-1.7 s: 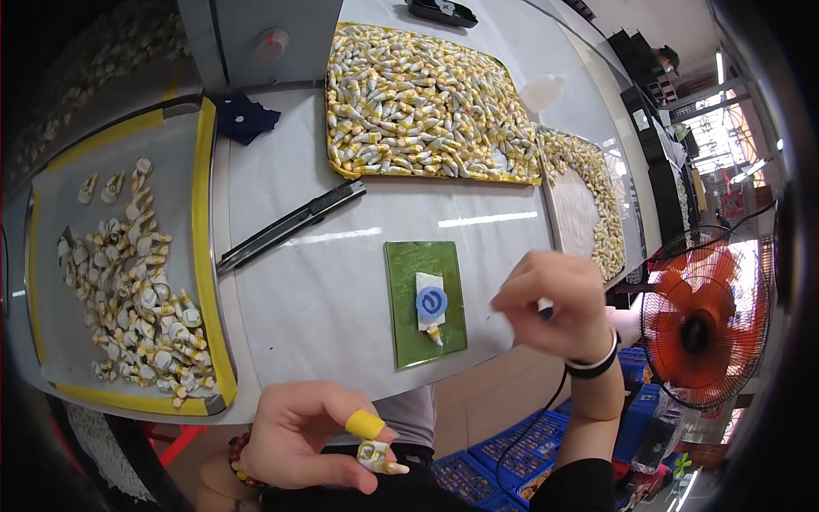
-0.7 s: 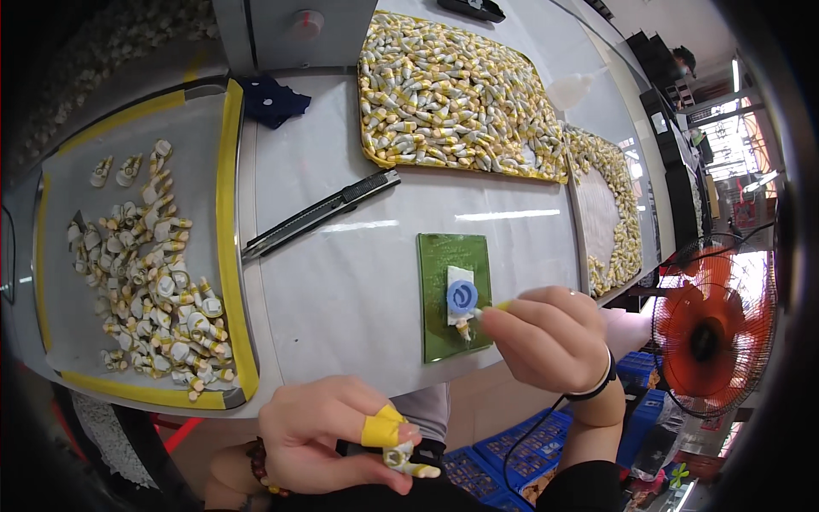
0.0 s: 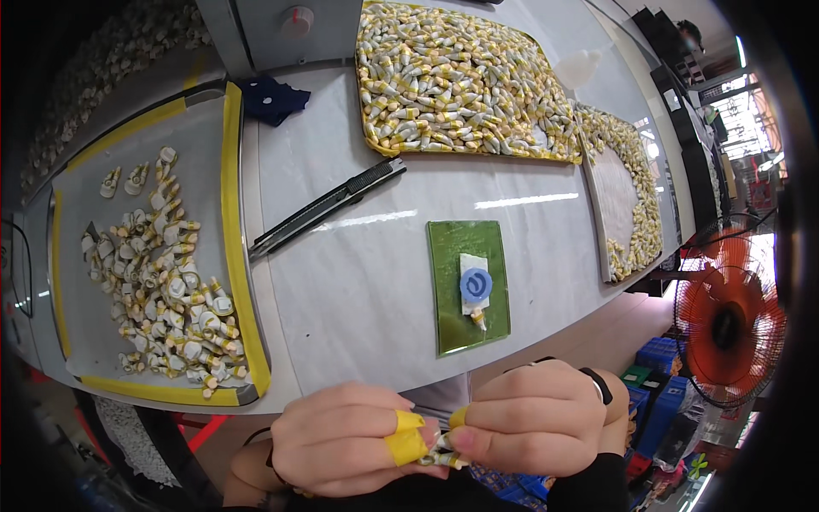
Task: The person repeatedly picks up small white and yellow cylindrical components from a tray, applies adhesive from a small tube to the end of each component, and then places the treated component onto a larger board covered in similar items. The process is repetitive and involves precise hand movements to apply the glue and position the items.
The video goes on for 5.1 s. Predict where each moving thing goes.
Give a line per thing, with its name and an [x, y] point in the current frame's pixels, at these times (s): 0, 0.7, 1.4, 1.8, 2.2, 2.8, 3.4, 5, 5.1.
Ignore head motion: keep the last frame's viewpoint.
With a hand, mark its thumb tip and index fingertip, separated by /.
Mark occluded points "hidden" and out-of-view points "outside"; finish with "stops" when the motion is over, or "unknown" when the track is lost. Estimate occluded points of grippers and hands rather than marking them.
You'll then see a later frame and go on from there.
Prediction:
white and yellow figurine torso: [433, 457] [432, 459] [434, 435] [441, 449] [450, 451] hidden hidden hidden hidden
left hand: [439, 464]/[426, 438] [431, 449]/[426, 432] [435, 453]/[436, 406] [438, 461]/[438, 424] [454, 461]/[440, 430] [139, 220]/[130, 157] [156, 54]/[163, 27] [384, 468]/[425, 434] [380, 459]/[423, 430]
right hand: [467, 443]/[457, 432] [456, 451]/[455, 438] [461, 438]/[454, 425] [463, 448]/[462, 438] [462, 437]/[462, 445] [472, 428]/[493, 418] [557, 358]/[575, 351] [523, 314]/[506, 290] [522, 313]/[507, 290]

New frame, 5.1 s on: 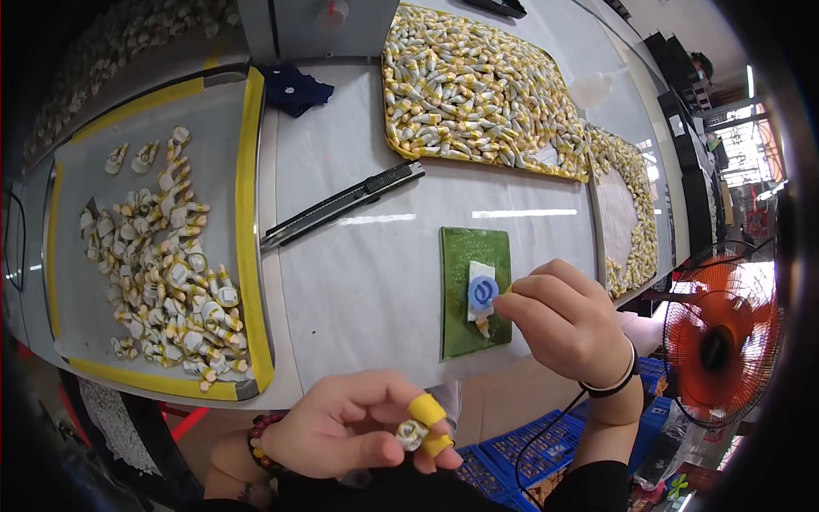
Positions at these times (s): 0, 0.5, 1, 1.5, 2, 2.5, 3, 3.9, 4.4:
white and yellow figurine torso: [411, 435] [437, 430] [447, 443] [449, 417] [452, 436] [395, 442] [358, 426] [369, 442] [394, 452]
small white and yellow figurine arm: [490, 307] [465, 430] [468, 423] [471, 417] [475, 448] [417, 458] [378, 445] [393, 460] [419, 469]
small white and yellow figurine arm: hidden hidden hidden hidden hidden hidden [625, 186] [570, 240] [493, 303]
left hand: [391, 457]/[427, 430] [416, 428]/[453, 416] [430, 427]/[460, 436] [450, 437]/[454, 399] [456, 455]/[449, 415] [412, 477]/[393, 413] [371, 457]/[362, 397] [382, 476]/[371, 418] [405, 496]/[395, 431]
right hand: [523, 322]/[511, 300] [494, 435]/[484, 421] [481, 433]/[465, 423] [488, 419]/[479, 407] [498, 442]/[492, 439] [639, 192]/[641, 176] [627, 191]/[628, 184] [634, 194]/[632, 188] [520, 320]/[513, 299]

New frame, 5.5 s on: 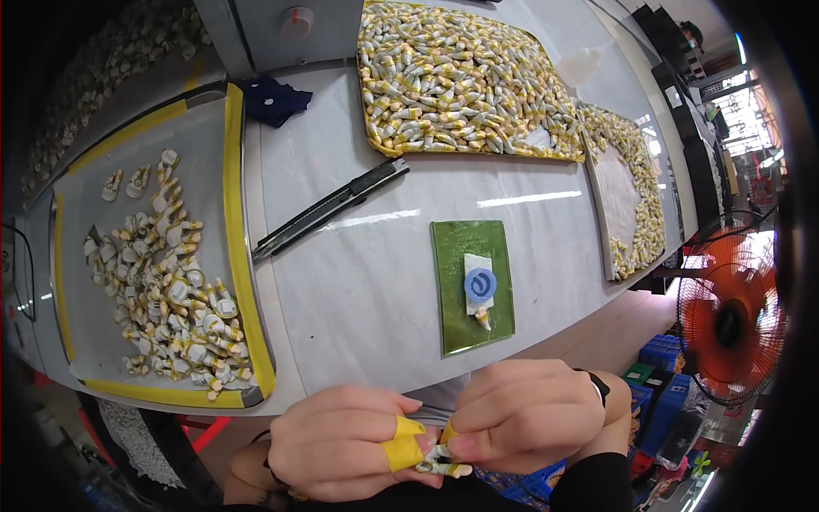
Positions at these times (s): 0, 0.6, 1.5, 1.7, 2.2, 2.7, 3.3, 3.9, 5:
white and yellow figurine torso: [429, 462] [437, 441] [431, 459] [222, 422] hidden hidden hidden hidden hidden
small white and yellow figurine arm: [454, 470] [460, 453] [446, 474] [244, 430] hidden hidden hidden hidden hidden
small white and yellow figurine arm: [443, 449] [455, 427] hidden hidden hidden hidden hidden hidden hidden
white and yellow figurine torso: hidden hidden hidden hidden hidden hidden hidden [398, 511] [435, 433]
small white and yellow figurine arm: hidden hidden hidden hidden hidden hidden hidden [566, 119] [502, 394]
left hand: [438, 472]/[429, 443] [453, 448]/[437, 414] [423, 485]/[420, 448] [251, 460]/[214, 400] [189, 67]/[198, 42] [180, 84]/[178, 64] outside outside/[414, 500] [422, 453]/[447, 423]
right hand: [449, 443]/[468, 441] [452, 432]/[472, 428] [444, 469]/[448, 452] [492, 450]/[519, 424] [540, 396]/[553, 385] [601, 354]/[617, 341] [576, 146]/[570, 136] [575, 128]/[574, 118] [520, 383]/[514, 375]

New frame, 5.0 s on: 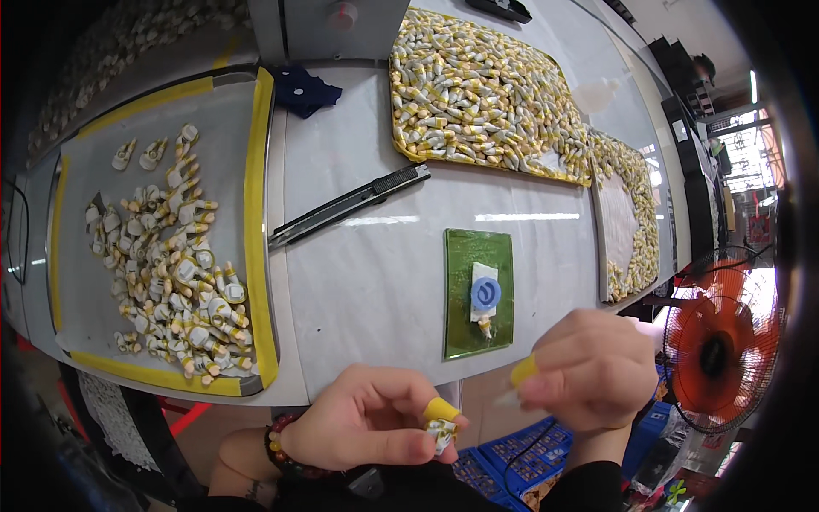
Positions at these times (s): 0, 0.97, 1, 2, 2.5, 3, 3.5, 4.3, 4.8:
white and yellow figurine torso: [440, 434] [461, 436] [460, 436] [438, 435] [428, 433] [418, 445] [415, 441] [440, 465] [439, 464]
small white and yellow figurine arm: [508, 399] [471, 436] [471, 436] [455, 454] [447, 453] [437, 465] [435, 460] [464, 475] [464, 471]
small white and yellow figurine arm: hidden hidden hidden hidden hidden [501, 309] [494, 314] [461, 454] [457, 451]
left hand: [430, 452]/[450, 425] [454, 448]/[464, 427] [457, 452]/[466, 424] [439, 463]/[451, 412] [430, 468]/[445, 412] [419, 472]/[438, 423] [424, 477]/[417, 416] [437, 471]/[441, 445] [443, 466]/[430, 445]
right hand: [525, 390]/[522, 381] [494, 435]/[483, 427] [496, 438]/[485, 429] [630, 274]/[632, 257] [633, 271]/[637, 262] [529, 324]/[521, 307] [521, 326]/[510, 309] [456, 453]/[482, 450] [455, 452]/[483, 446]

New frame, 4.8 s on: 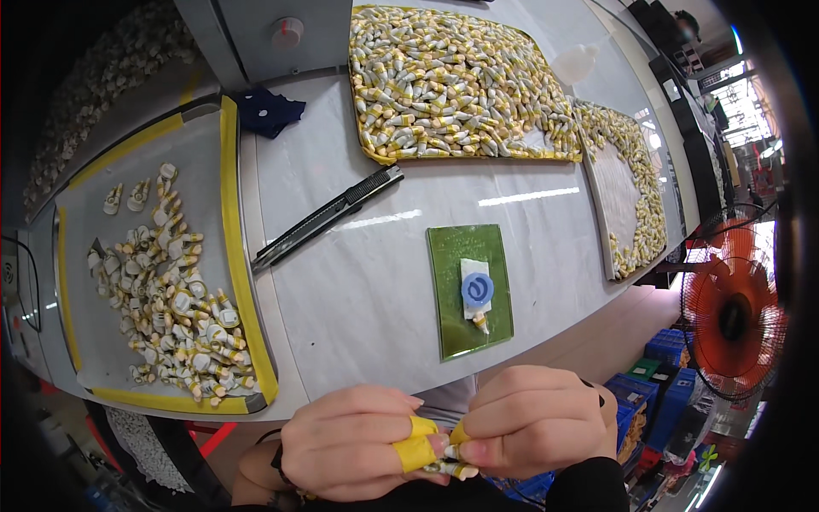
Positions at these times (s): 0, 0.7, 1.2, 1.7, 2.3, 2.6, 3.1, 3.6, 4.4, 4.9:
white and yellow figurine torso: [436, 465] [432, 444] [440, 450] [437, 442] [432, 459] hidden hidden hidden hidden hidden
small white and yellow figurine arm: [462, 471] [435, 452] [446, 456] [434, 443] [447, 472] hidden hidden hidden hidden hidden
small white and yellow figurine arm: [453, 452] [448, 462] [459, 468] [448, 459] hidden hidden hidden hidden hidden hidden
left hand: [443, 466]/[424, 447] [430, 463]/[433, 423] [442, 464]/[449, 439] [425, 462]/[440, 432] [416, 477]/[419, 453] [161, 354]/[146, 280] [190, 65]/[193, 33] outside [425, 447]/[428, 423] [403, 459]/[425, 412]
right hand: [453, 452]/[476, 446] [458, 452]/[458, 439] [451, 463]/[456, 446] [469, 456]/[465, 436] [453, 468]/[449, 450] [496, 439]/[503, 404] [539, 401]/[545, 383] [584, 182]/[587, 170] [567, 260]/[549, 250] [527, 302]/[513, 290]

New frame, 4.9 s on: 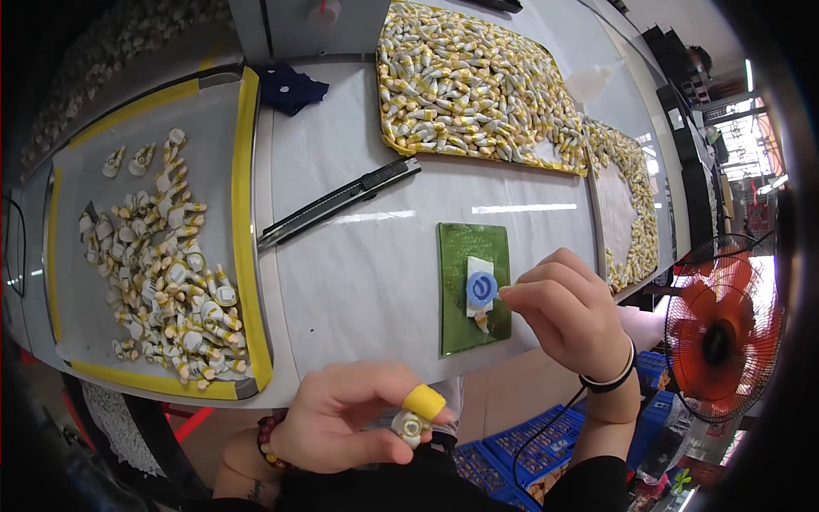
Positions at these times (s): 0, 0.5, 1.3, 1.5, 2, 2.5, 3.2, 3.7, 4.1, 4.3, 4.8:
white and yellow figurine torso: [409, 428] [426, 398] [447, 429] [451, 427] [443, 427] [417, 430] [423, 434] [424, 442] [425, 440] [434, 448] [439, 457]
small white and yellow figurine arm: [495, 294] [488, 303] [453, 417] [456, 417] [469, 436] [441, 438] [446, 444] [453, 451] [454, 450] [461, 452] [467, 464]
small white and yellow figurine arm: hidden hidden hidden hidden hidden hidden [626, 166] [488, 303] [487, 322] [475, 429] [459, 445]
left hand: [406, 454]/[424, 407] [412, 412]/[441, 384] [426, 415]/[450, 421] [431, 416]/[453, 416] [448, 452]/[444, 403] [437, 447]/[430, 404] [433, 455]/[429, 411] [431, 463]/[427, 419] [428, 461]/[424, 421] [437, 457]/[431, 426] [441, 478]/[453, 446]
right hand: [525, 305]/[514, 292] [521, 315]/[507, 299] [466, 416]/[466, 409] [467, 411]/[466, 410] [484, 434]/[484, 430] [687, 204]/[703, 182] [631, 182]/[623, 165] [519, 317]/[510, 292] [509, 337]/[507, 319] [479, 416]/[509, 422] [466, 438]/[484, 438]

